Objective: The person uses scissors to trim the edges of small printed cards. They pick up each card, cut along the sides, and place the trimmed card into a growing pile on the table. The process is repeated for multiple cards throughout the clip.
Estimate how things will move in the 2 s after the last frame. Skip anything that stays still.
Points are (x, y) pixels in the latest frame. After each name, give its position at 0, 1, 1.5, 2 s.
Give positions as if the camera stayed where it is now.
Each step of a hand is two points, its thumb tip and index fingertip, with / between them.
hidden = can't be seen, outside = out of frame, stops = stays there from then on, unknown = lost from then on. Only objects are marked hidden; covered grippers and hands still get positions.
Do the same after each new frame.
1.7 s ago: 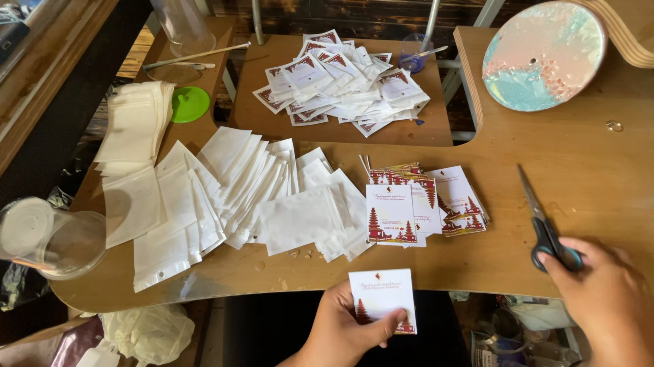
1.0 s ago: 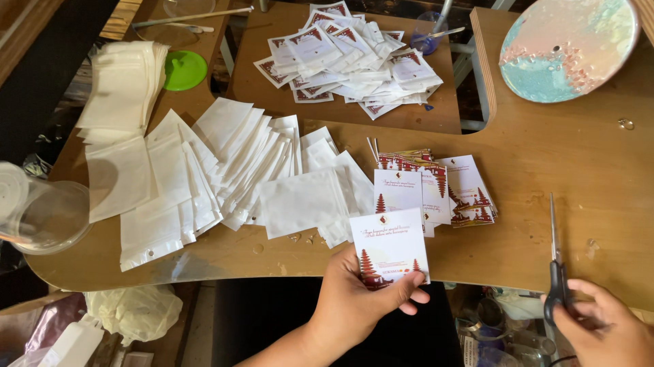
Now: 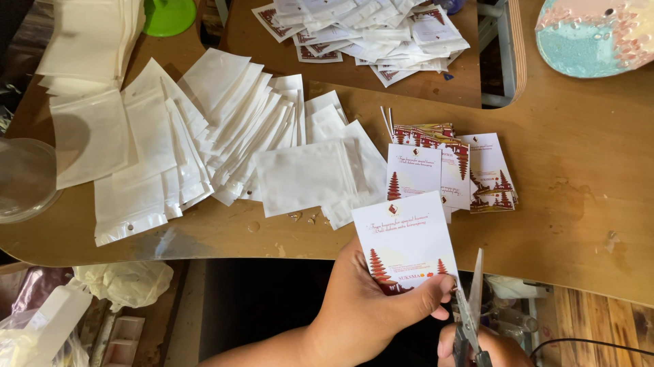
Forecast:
left hand: (452, 286)/(439, 273) (457, 294)/(443, 309) stops
right hand: (444, 363)/(444, 358) outside/(449, 365) stops

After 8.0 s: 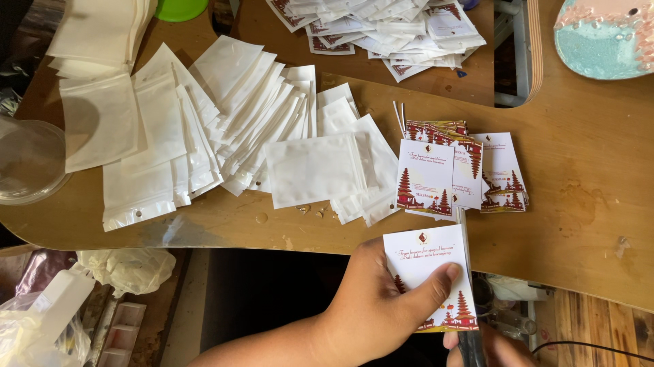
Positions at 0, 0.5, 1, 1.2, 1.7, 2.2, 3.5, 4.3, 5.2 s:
black-handled scissors: hidden (517, 282) (594, 221) (596, 217) (592, 214) (571, 270) (576, 288) (452, 308) (450, 298)
printed card with red temples: (430, 279) (418, 267) (355, 197) (354, 193) (350, 179) stops
printed card with red temples: (425, 177) (425, 177) (425, 177) (425, 177) (431, 166) (441, 284) (455, 247) (409, 207) (414, 215)
left hand: (457, 270)/(446, 281) (432, 277)/(425, 237) (364, 158)/(339, 112) (415, 175)/(385, 148) (426, 172)/(424, 155) (459, 273)/(468, 230) (476, 279)/(473, 288) (436, 239)/(433, 258) (440, 244)/(433, 266)

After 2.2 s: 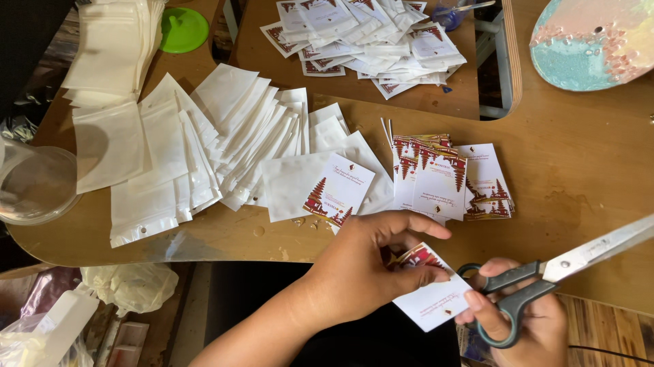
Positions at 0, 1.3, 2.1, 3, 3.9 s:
black-handled scissors: (552, 271) (556, 288) (448, 315) (444, 304) (441, 299)
printed card with red temples: (429, 288) (441, 252) (393, 216) (398, 223) (393, 222)
left hand: (440, 275)/(448, 235) (456, 281)/(455, 290) (417, 244)/(417, 262) (422, 249)/(417, 270) (418, 247)/(414, 269)
right hand: (474, 296)/(488, 271) (473, 288)/(492, 274) (433, 328)/(427, 339) (438, 308)/(421, 338) (434, 341)/(424, 336)

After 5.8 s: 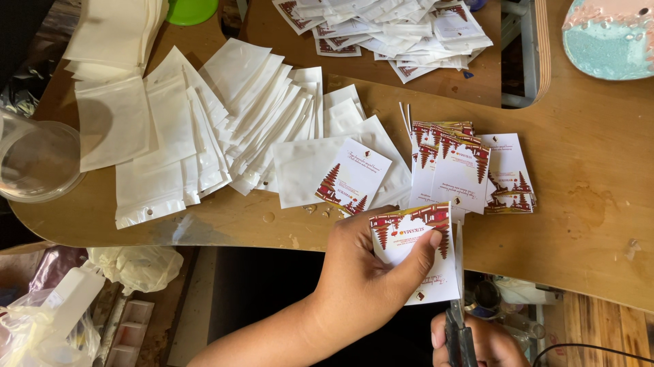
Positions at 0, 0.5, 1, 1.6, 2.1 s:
printed card with red temples: (415, 254) (415, 252) (416, 255) (405, 248) (403, 246)
left hand: (435, 235)/(434, 245) (436, 232)/(430, 251) (435, 237)/(432, 249) (425, 230)/(418, 246) (423, 226)/(424, 231)

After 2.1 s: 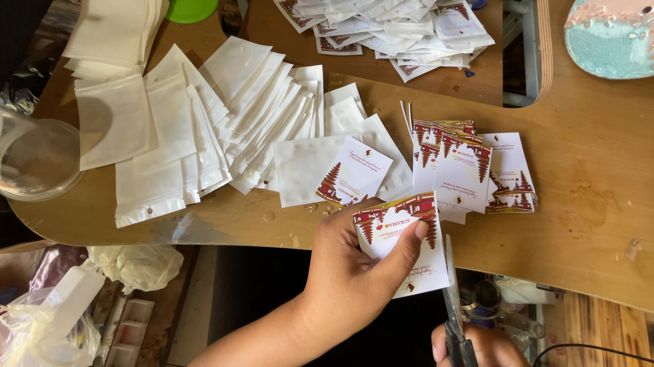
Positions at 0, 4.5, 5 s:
black-handled scissors: (456, 324) (465, 302) (473, 288)
printed card with red temples: (403, 246) (422, 274) (414, 259)
left hand: (423, 225)/(424, 231) (444, 253)/(438, 270) (437, 240)/(444, 236)
right hand: (442, 349)/(441, 351) (436, 363)/(444, 341) (445, 347)/(445, 325)

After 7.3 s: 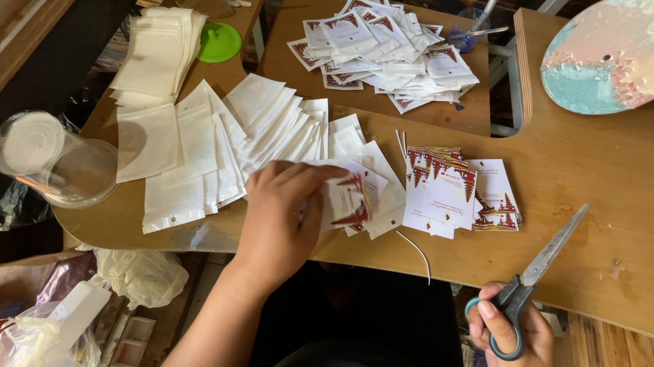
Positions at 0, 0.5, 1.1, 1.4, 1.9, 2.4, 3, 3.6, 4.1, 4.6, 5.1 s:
black-handled scissors: (524, 282) (521, 282) (516, 276) (516, 257) (518, 265) (484, 265) (451, 321) (450, 315) stops
printed card with red temples: (450, 194) (450, 194) (460, 216) (459, 238) (460, 261) (422, 243) (405, 215) (412, 229) stops
left hand: (314, 192)/(345, 177) (427, 234)/(438, 199) (448, 230)/(454, 225) (449, 266)/(457, 253) (445, 306)/(430, 247) (439, 275)/(433, 280) (432, 249)/(423, 261) (440, 262)/(434, 272) (440, 264)/(432, 276) stops
right hand: (482, 305)/(482, 296) (479, 304)/(479, 296) (487, 303)/(476, 284) (489, 281)/(475, 271) (476, 290)/(468, 288) (445, 302)/(441, 290) (419, 364)/(427, 357) (437, 356)/(427, 360) (435, 322)/(432, 347) (433, 323)/(432, 347) (433, 342)/(429, 347)

